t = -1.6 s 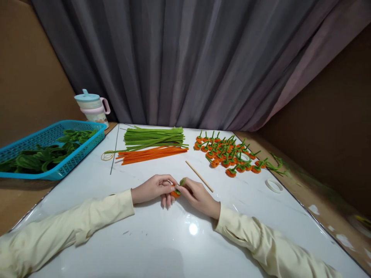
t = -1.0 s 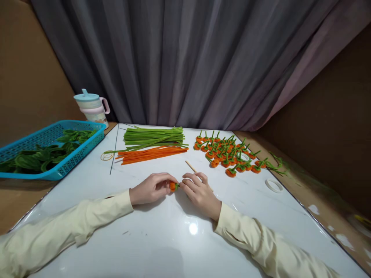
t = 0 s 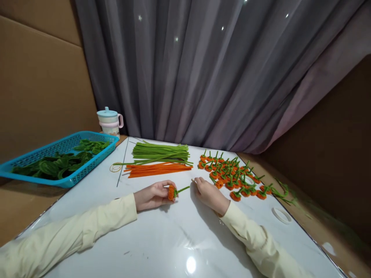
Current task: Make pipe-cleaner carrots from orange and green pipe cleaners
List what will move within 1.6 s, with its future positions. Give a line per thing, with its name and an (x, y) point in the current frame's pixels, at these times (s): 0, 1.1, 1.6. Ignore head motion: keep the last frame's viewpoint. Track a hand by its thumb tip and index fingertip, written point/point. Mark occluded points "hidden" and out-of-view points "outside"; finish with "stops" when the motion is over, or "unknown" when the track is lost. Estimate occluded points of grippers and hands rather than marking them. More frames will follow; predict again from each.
wooden stick: (196, 184) (186, 201) (186, 203)
left hand: (170, 194)/(174, 187) (170, 193)/(173, 191) (172, 202)/(174, 197)
right hand: (198, 187)/(195, 185) (176, 189)/(179, 192) (174, 195)/(175, 205)

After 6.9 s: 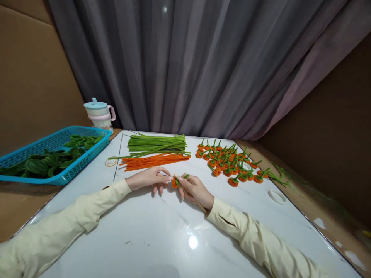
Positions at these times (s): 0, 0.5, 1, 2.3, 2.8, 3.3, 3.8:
wooden stick: (191, 195) (185, 195) (186, 195) (187, 188) (188, 189) (193, 187) (170, 218)
left hand: (175, 178)/(174, 177) (177, 189)/(182, 184) (176, 186)/(181, 184) (174, 178)/(175, 179) (175, 184)/(175, 178) (174, 187)/(172, 180) (175, 187)/(170, 183)
right hand: (178, 176)/(180, 186) (175, 185)/(177, 194) (176, 183)/(179, 190) (176, 182)/(176, 180) (175, 186)/(176, 181) (182, 182)/(187, 166) (178, 188)/(176, 181)

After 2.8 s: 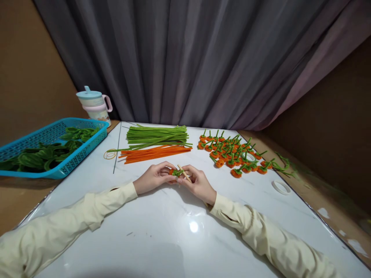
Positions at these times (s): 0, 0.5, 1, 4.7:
orange pipe-cleaner carrot with green stem: (175, 173) (175, 176) (175, 175) (239, 169)
wooden stick: (190, 181) (196, 179) (172, 211) (172, 211)
left hand: (176, 177)/(176, 171) (175, 180)/(173, 173) (176, 179)/(171, 175) (96, 91)/(84, 113)
right hand: (177, 179)/(178, 173) (183, 174)/(189, 158) (179, 180)/(177, 174) (339, 155)/(318, 141)

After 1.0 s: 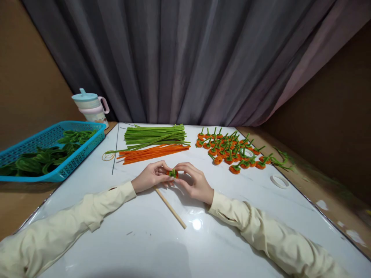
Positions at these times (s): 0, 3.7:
orange pipe-cleaner carrot with green stem: (173, 174) (226, 163)
left hand: (174, 178)/(169, 174) (86, 92)/(75, 115)
right hand: (177, 179)/(174, 172) (319, 144)/(301, 132)

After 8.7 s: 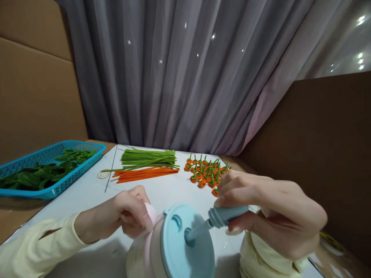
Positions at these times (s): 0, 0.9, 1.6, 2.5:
cup with blue lid and pink handle: (165, 249) (155, 229) (150, 222) (149, 218)
left hand: (149, 226)/(126, 215) (140, 199)/(115, 193) (140, 194)/(114, 192) (143, 190)/(114, 191)

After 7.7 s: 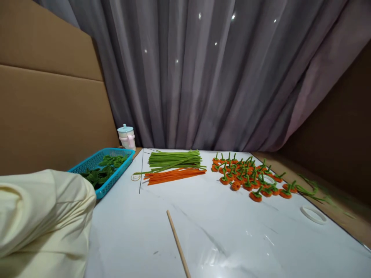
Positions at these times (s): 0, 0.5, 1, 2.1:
wooden stick: (178, 244) (178, 244) (180, 259) (177, 227)

